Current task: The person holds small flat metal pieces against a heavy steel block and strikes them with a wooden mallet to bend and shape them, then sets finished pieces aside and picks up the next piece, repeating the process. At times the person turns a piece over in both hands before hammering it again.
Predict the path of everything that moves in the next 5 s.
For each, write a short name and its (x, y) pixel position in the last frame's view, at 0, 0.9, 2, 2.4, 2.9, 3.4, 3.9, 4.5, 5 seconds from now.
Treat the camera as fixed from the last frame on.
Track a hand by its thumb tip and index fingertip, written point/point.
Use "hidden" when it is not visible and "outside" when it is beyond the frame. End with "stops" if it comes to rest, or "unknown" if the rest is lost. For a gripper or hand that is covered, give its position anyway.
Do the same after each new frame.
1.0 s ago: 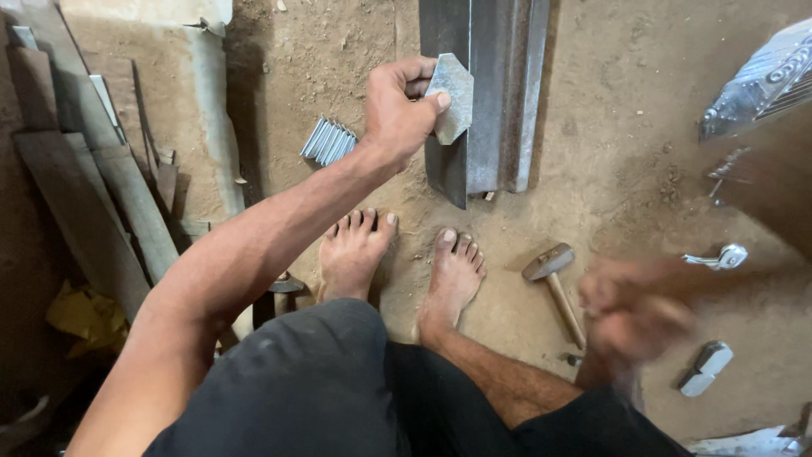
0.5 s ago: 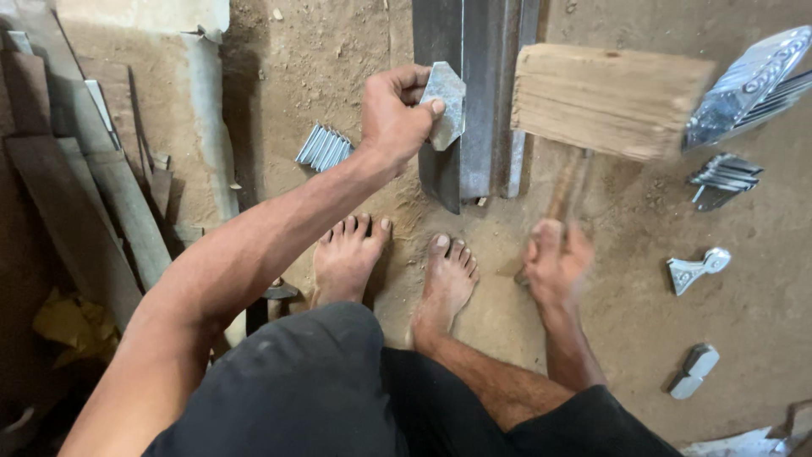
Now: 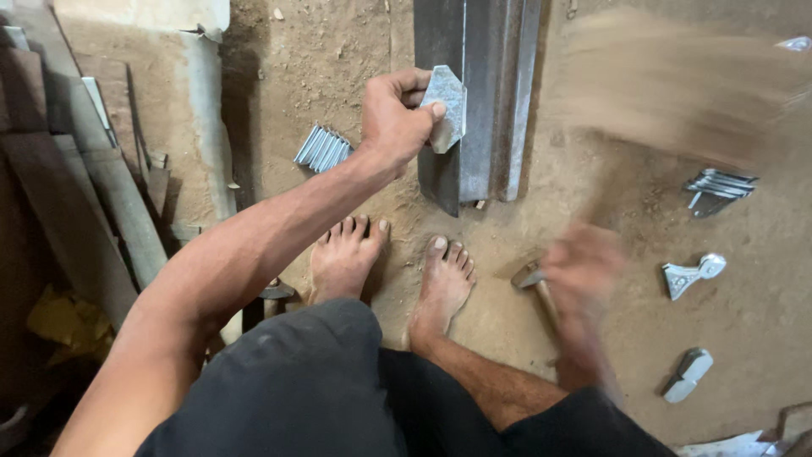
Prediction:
small flat silver metal piece: (444, 108) (440, 111) (439, 111) (440, 111) (446, 129) (453, 149) (443, 96) stops
wooden mallet: (672, 95) (772, 282) (730, 244) (720, 247) (576, 145) (576, 145) (605, 151) (743, 408) (706, 181)
left hand: (439, 107)/(445, 82) (438, 103)/(442, 87) (443, 111)/(440, 95) (445, 111)/(440, 96) (459, 200)/(494, 187) (441, 149)/(446, 133) (438, 92)/(437, 77) stops
right hand: (575, 254)/(556, 241) (616, 282)/(562, 246) (609, 265)/(563, 248) (582, 256)/(546, 242) (522, 251)/(537, 229) (502, 211)/(540, 189) (532, 237)/(556, 226) (635, 345)/(600, 292) (558, 261)/(541, 240)

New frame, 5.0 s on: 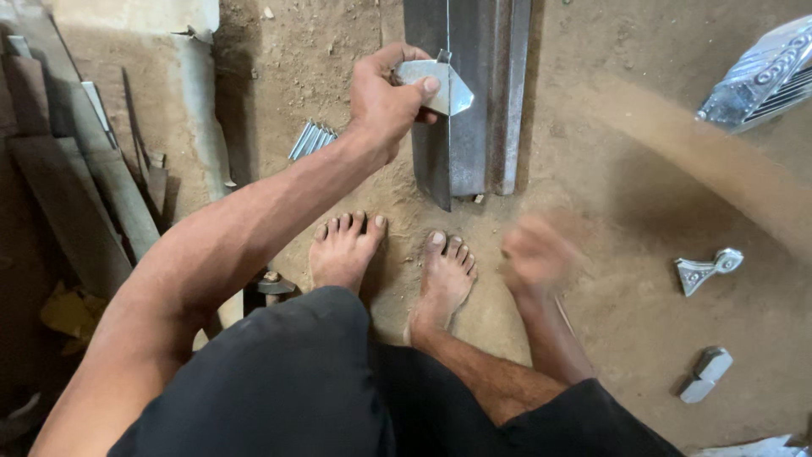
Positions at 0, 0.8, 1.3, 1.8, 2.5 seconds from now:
small flat silver metal piece: (438, 86) (436, 85) (432, 82) (483, 186) (445, 101)
wooden mallet: (710, 165) (672, 82) (607, 130) (547, 143) (614, 137)
left hand: (435, 79)/(432, 62) (438, 81)/(435, 64) (439, 88)/(443, 68) (461, 204)/(472, 171) (435, 100)/(439, 101)
right hand: (557, 253)/(542, 232) (569, 219)/(555, 226) (559, 214)/(574, 224) (483, 210)/(490, 201) (546, 244)/(543, 249)

